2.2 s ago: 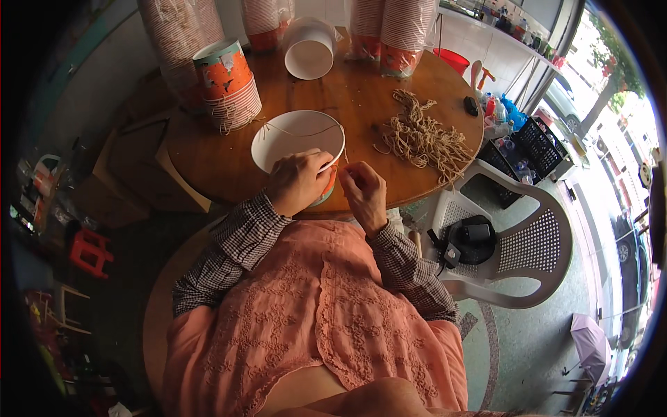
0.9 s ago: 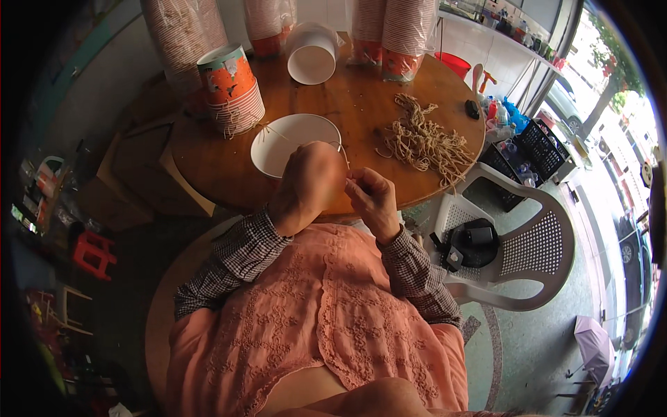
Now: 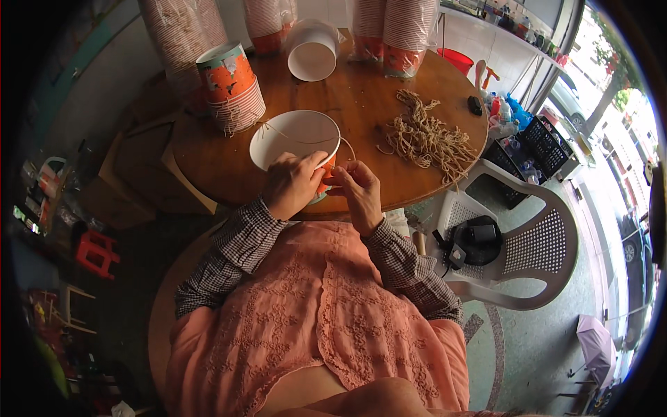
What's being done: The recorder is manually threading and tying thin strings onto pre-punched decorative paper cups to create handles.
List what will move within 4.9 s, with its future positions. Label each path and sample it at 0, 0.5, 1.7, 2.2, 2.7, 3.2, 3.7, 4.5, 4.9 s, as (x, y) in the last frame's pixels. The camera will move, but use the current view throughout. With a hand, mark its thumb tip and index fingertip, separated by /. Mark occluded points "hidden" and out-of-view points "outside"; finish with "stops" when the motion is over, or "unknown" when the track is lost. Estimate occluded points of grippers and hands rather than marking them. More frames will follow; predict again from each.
orange printed paper cup: (296, 149) (296, 150) (311, 138) (310, 140) (315, 143) (317, 145) (317, 146) (301, 163) (303, 166)
thin twine string: (321, 141) (319, 141) (299, 125) (309, 127) (307, 124) (309, 120) (318, 139) (308, 150) (302, 155)
left hand: (324, 169)/(325, 153) (323, 169)/(327, 153) (320, 142)/(315, 137) (321, 141)/(321, 141) (335, 151)/(337, 148) (328, 147)/(332, 145) (326, 154)/(323, 152) (281, 153)/(290, 154) (288, 158)/(297, 159)
right hand: (341, 166)/(337, 169) (337, 165)/(333, 167) (335, 145)/(333, 141) (338, 140)/(336, 132) (339, 128)/(332, 116) (339, 155)/(339, 148) (357, 149)/(358, 145) (292, 167)/(280, 158) (301, 151)/(298, 146)

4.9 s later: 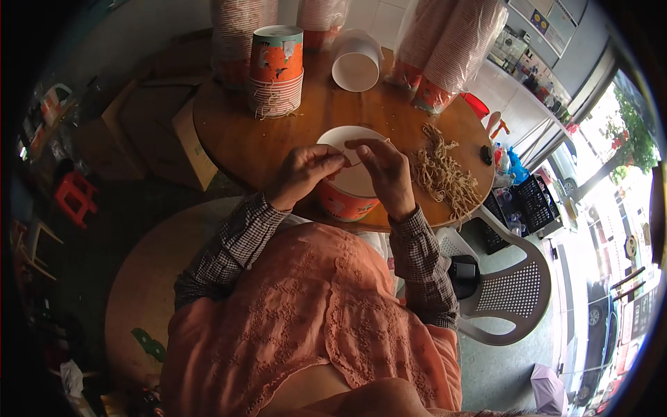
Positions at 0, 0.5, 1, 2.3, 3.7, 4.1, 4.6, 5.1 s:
orange printed paper cup: (353, 173) (357, 173) (357, 172) (358, 174) (366, 185) (366, 172) (372, 158) (371, 102)
thin twine string: (355, 163) (379, 149) (379, 149) (379, 146) (372, 168) (398, 169) (397, 170) hidden
left hand: (343, 161)/(348, 164) (343, 159)/(345, 155) (342, 162)/(344, 156) (341, 170)/(342, 168) (335, 183)/(334, 183) (354, 193)/(352, 188) (378, 176)/(376, 166) (350, 96)/(342, 93)
right hand: (356, 159)/(353, 153) (357, 167)/(358, 161) (359, 170)/(359, 161) (365, 160)/(366, 158) (414, 162)/(413, 150) (422, 169)/(420, 162) (369, 226)/(367, 206) (371, 224)/(372, 212)

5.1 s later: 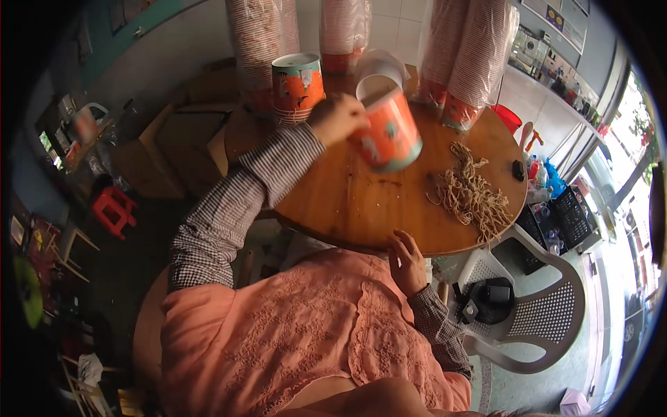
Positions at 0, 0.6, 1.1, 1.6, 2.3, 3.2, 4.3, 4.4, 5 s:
orange printed paper cup: (386, 125) (296, 79) stops
orange printed paper cup: (379, 83) (379, 83) (379, 83) (379, 83) (379, 83) (379, 83) (379, 83) (372, 92) (372, 97)
left hand: (363, 122)/(355, 119) (281, 114)/(281, 121) (335, 143)/(334, 150) (355, 144)/(353, 151) (401, 155)/(400, 168) (397, 156)/(399, 151) (375, 84)/(370, 76) (353, 86)/(347, 76) (351, 103)/(344, 103)
right hand: (393, 250)/(393, 237) (393, 252)/(390, 242) (443, 203)/(444, 199) (433, 201)/(432, 199) (407, 164)/(407, 162) (408, 161)/(409, 162) (421, 140)/(420, 142) (414, 126)/(413, 129) (400, 103)/(398, 105)

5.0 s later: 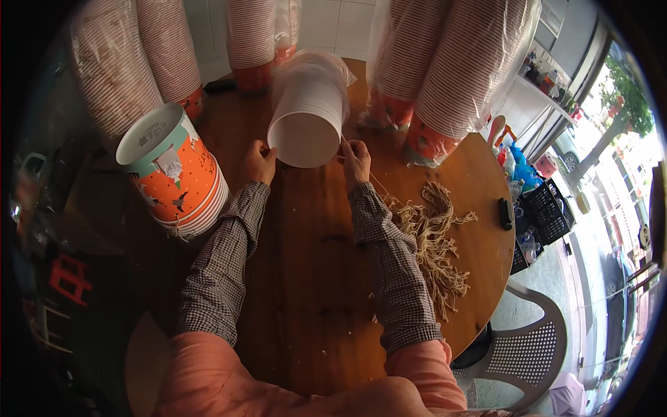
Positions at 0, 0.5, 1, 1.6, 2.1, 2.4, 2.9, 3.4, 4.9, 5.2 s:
orange printed paper cup: (304, 137) (300, 156) (305, 192) (313, 211) (314, 209) (301, 210) (327, 211) (303, 214) (327, 202) (331, 202)
thin twine string: (376, 181) (377, 197) (373, 222) (347, 258) (328, 258) (362, 257) (345, 260) (332, 265) (336, 257) (338, 258)
short stack of paper cups in a plastic sleeve: (311, 90) (305, 102) (315, 125) stops
left hand: (276, 147)/(267, 146) (277, 175)/(267, 174) (282, 252)/(278, 233) (290, 257)/(294, 251) (291, 265)/(291, 257) (295, 266)/(292, 251) (294, 253)/(297, 238) (295, 257)/(301, 243) (313, 254)/(313, 238) (314, 252)/(315, 237)
right hand: (347, 141)/(345, 143) (349, 161)/(349, 163) (351, 234)/(349, 230) (308, 276)/(305, 274) (336, 263)/(334, 261) (331, 265)/(330, 262) (318, 282)/(315, 280) (298, 300)/(301, 291) (313, 283)/(314, 281) (309, 288)/(310, 284)

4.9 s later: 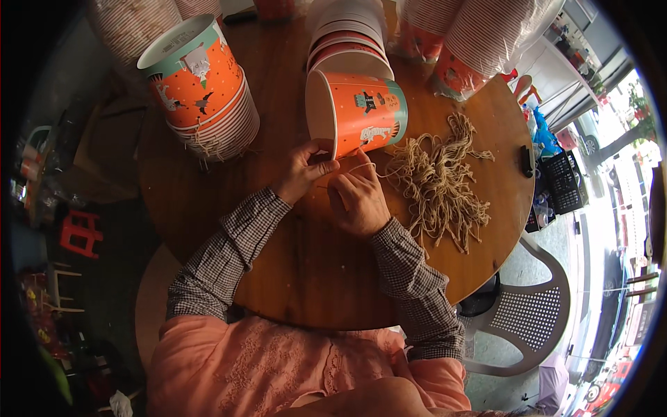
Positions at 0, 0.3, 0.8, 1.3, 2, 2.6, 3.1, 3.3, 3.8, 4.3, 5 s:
orange printed paper cup: (355, 113) (360, 113) (366, 115) (343, 111) (345, 114) (361, 114) (331, 116) (332, 115) (343, 117) (355, 122) (383, 124)
left hand: (339, 162)/(339, 147) (340, 160)/(342, 146) (340, 161)/(343, 147) (344, 161)/(344, 147) (346, 166)/(347, 151) (344, 162)/(339, 159) (322, 142)/(326, 145) (345, 169)/(346, 145) (347, 163)/(336, 124) (353, 175)/(354, 166) (352, 173)/(355, 162)
right hand: (337, 191)/(339, 189) (333, 196)/(334, 192) (337, 191)/(340, 188) (356, 168)/(359, 165) (356, 166)/(360, 164) (355, 167)/(361, 159) (357, 168)/(362, 156) (355, 174)/(360, 158) (358, 170)/(353, 164) (362, 167)/(365, 171) (373, 157)/(369, 168)

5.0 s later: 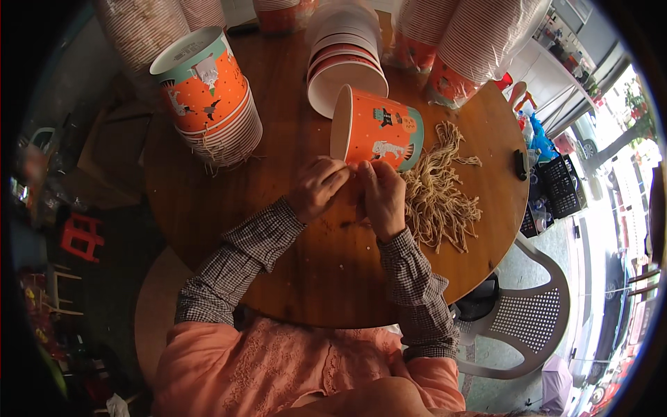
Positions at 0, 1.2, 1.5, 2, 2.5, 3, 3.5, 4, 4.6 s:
orange printed paper cup: (376, 130) (368, 132) (365, 134) (360, 143) (367, 144) stops
left hand: (348, 177)/(351, 167) (344, 166)/(345, 154) (348, 172)/(351, 164) (327, 152)/(329, 145) (350, 182)/(353, 156) (351, 178)/(352, 157) (348, 172)/(348, 158) (348, 171)/(344, 165) (348, 176)/(351, 172)
right hand: (367, 162)/(363, 172) (374, 168)/(375, 164) (377, 170)/(379, 166) (367, 175)/(366, 168) (359, 182)/(359, 172) (357, 177)/(359, 175) (360, 179)/(358, 167) (359, 179)/(364, 174) (364, 178)/(364, 171)

